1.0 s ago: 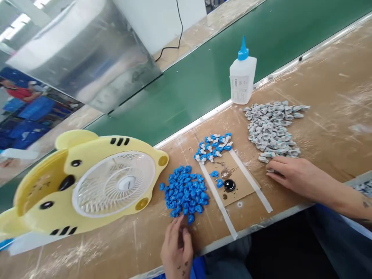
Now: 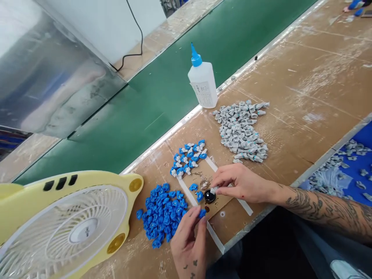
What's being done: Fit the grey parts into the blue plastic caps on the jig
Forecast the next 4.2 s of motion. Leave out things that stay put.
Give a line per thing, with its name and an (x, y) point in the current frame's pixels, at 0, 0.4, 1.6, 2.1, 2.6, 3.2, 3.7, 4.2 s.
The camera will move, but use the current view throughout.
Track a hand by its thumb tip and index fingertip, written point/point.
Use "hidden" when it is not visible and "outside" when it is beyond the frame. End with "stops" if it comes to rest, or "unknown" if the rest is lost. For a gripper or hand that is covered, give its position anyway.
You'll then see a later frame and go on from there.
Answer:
blue plastic cap: (202, 213) (211, 198) (195, 199) (199, 151) hidden hidden hidden hidden
small grey part: (213, 191) (218, 194) (201, 197) (201, 151) hidden hidden hidden hidden
blue plastic cap: hidden hidden hidden hidden (184, 230) (206, 201) (203, 202) (199, 211)
small grey part: hidden hidden hidden hidden (227, 164) (228, 175) (226, 172) (221, 178)
left hand: (202, 218)/(197, 209) (211, 203)/(211, 194) (196, 204)/(191, 194) unknown
right hand: (213, 191)/(209, 191) (219, 194)/(216, 195) (202, 196)/(203, 197) (202, 151)/(205, 151) (235, 167)/(235, 172) (236, 176)/(226, 179) (236, 180)/(233, 185) (221, 181)/(219, 184)

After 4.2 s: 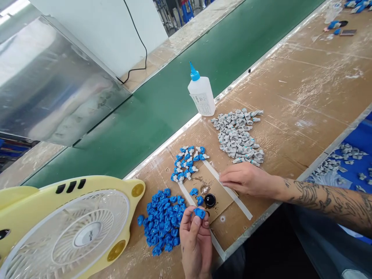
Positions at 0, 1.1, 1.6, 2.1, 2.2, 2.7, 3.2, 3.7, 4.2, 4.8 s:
blue plastic cap: (199, 213) (190, 190) (201, 162) hidden hidden hidden hidden hidden hidden hidden
small grey part: (221, 181) (195, 187) (204, 160) hidden hidden hidden hidden hidden hidden hidden
blue plastic cap: hidden hidden hidden (185, 246) (184, 247) (196, 229) (202, 213) (208, 203) (205, 206) (196, 187)
small grey part: hidden hidden hidden hidden hidden (225, 190) (226, 191) (224, 189) (214, 197) (200, 184)
left hand: (197, 215)/(193, 209) (187, 221)/(178, 207) (182, 237)/(188, 229) (186, 245)/(187, 240) (186, 247)/(184, 241) (194, 231)/(190, 229) (202, 217)/(200, 211) (208, 206)/(211, 198) (205, 207)/(199, 204) (192, 212)/(185, 200)
right hand: (221, 184)/(219, 187) (196, 186)/(198, 189) (208, 158)/(212, 159) (235, 165)/(237, 169) (234, 168)/(236, 173) (225, 194)/(220, 194) (225, 193)/(222, 193) (225, 190)/(221, 190) (216, 199)/(213, 200) (200, 184)/(201, 186)

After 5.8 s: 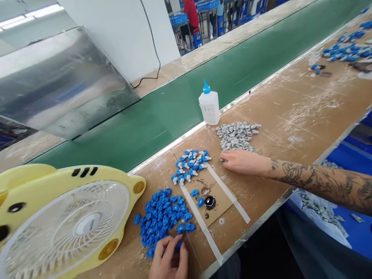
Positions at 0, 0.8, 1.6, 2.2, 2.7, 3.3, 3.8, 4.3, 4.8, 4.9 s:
blue plastic cap: hidden (201, 213) (209, 203) (207, 205) (192, 194) hidden hidden hidden hidden hidden
small grey part: (222, 160) (228, 188) (228, 191) (211, 200) (195, 192) hidden hidden hidden hidden hidden
blue plastic cap: (190, 227) hidden hidden hidden hidden (193, 228) (196, 231) (203, 217) (205, 212) (205, 212)
small grey part: hidden hidden hidden hidden hidden hidden (218, 168) (223, 177) stops
right hand: (227, 163)/(231, 167) (228, 188)/(225, 189) (229, 191)/(226, 192) (215, 202)/(209, 204) (196, 190)/(195, 191) (221, 155)/(222, 156) (222, 167)/(214, 168) (229, 179)/(223, 183) (231, 177)/(225, 181) (231, 177)/(226, 182)

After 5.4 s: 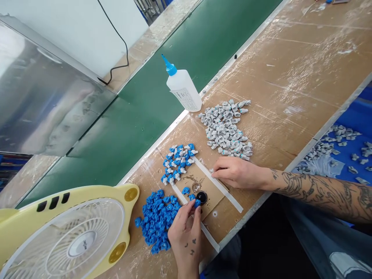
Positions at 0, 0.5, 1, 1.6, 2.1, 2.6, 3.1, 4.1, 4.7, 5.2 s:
blue plastic cap: (197, 203) (193, 203) (189, 209) (182, 215) (176, 164) hidden hidden hidden hidden hidden
small grey part: (212, 172) (208, 184) (191, 211) (186, 214) (178, 161) hidden hidden hidden hidden hidden
blue plastic cap: hidden hidden hidden hidden (180, 229) (184, 229) (193, 205) (193, 209) (173, 179) hidden
small grey part: hidden hidden hidden hidden hidden (222, 152) (218, 170) (193, 206) (177, 176) hidden
left hand: (200, 207)/(197, 202) (196, 206)/(190, 201) (188, 215)/(186, 207) (183, 217)/(185, 210) (179, 232)/(182, 224) (183, 231)/(182, 222) (194, 209)/(195, 201) (192, 211)/(191, 207) (165, 213)/(167, 205) (175, 198)/(182, 195)
right hand: (217, 174)/(213, 179) (211, 184)/(208, 187) (193, 214)/(191, 214) (184, 219)/(186, 221) (177, 162)/(180, 162) (225, 155)/(227, 155) (220, 173)/(219, 174) (195, 209)/(193, 211) (176, 179)/(177, 180) (212, 146)/(214, 149)

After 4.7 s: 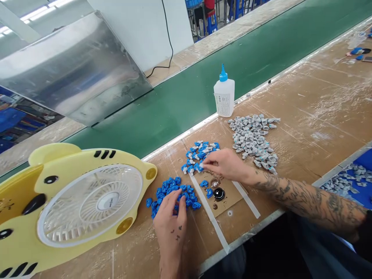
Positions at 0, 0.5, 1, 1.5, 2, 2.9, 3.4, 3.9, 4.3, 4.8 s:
blue plastic cap: hidden hidden (206, 197) (216, 196) (212, 196) (197, 165) hidden hidden hidden hidden
small grey part: hidden hidden hidden (234, 172) (226, 184) (201, 163) hidden hidden hidden hidden
blue plastic cap: hidden hidden hidden hidden hidden hidden hidden (203, 216) (206, 203) (218, 195)
left hand: (186, 195)/(187, 190) (193, 186)/(198, 187) (206, 198)/(204, 192) (215, 198)/(218, 193) (214, 198)/(209, 194) (192, 204)/(191, 196) (193, 209)/(203, 203) (205, 214)/(208, 210) (208, 205)/(203, 201) (218, 198)/(220, 192)
right hand: (201, 167)/(201, 169) (245, 144)/(244, 148) (243, 155)/(244, 159) (237, 175)/(232, 176) (228, 185)/(223, 184) (200, 165)/(200, 167) (223, 140)/(222, 142) (236, 151)/(234, 153) (233, 168)/(225, 173) (230, 179)/(227, 180)

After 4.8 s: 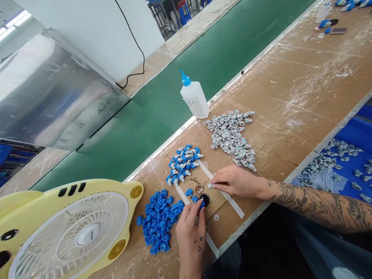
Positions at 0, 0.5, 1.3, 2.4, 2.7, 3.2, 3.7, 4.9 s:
blue plastic cap: (202, 204) (196, 207) (170, 181) hidden hidden hidden hidden hidden
small grey part: (210, 185) (202, 199) (174, 182) hidden hidden hidden hidden hidden
blue plastic cap: hidden hidden hidden (192, 217) (198, 212) (199, 214) (201, 204) (187, 202)
small grey part: hidden hidden hidden hidden hidden (216, 175) (216, 175) (191, 200)
left hand: (202, 208)/(204, 200) (196, 209)/(191, 208) (172, 183)/(172, 177) (191, 218)/(193, 208) (200, 214)/(194, 208) (199, 215)/(194, 210) (203, 206)/(201, 203) (189, 201)/(186, 199)
right hand: (211, 186)/(209, 186) (204, 199)/(200, 198) (198, 181)/(192, 178) (215, 176)/(212, 180) (219, 184)/(213, 187) (217, 183)/(217, 188) (217, 183)/(218, 187) (193, 202)/(190, 203)

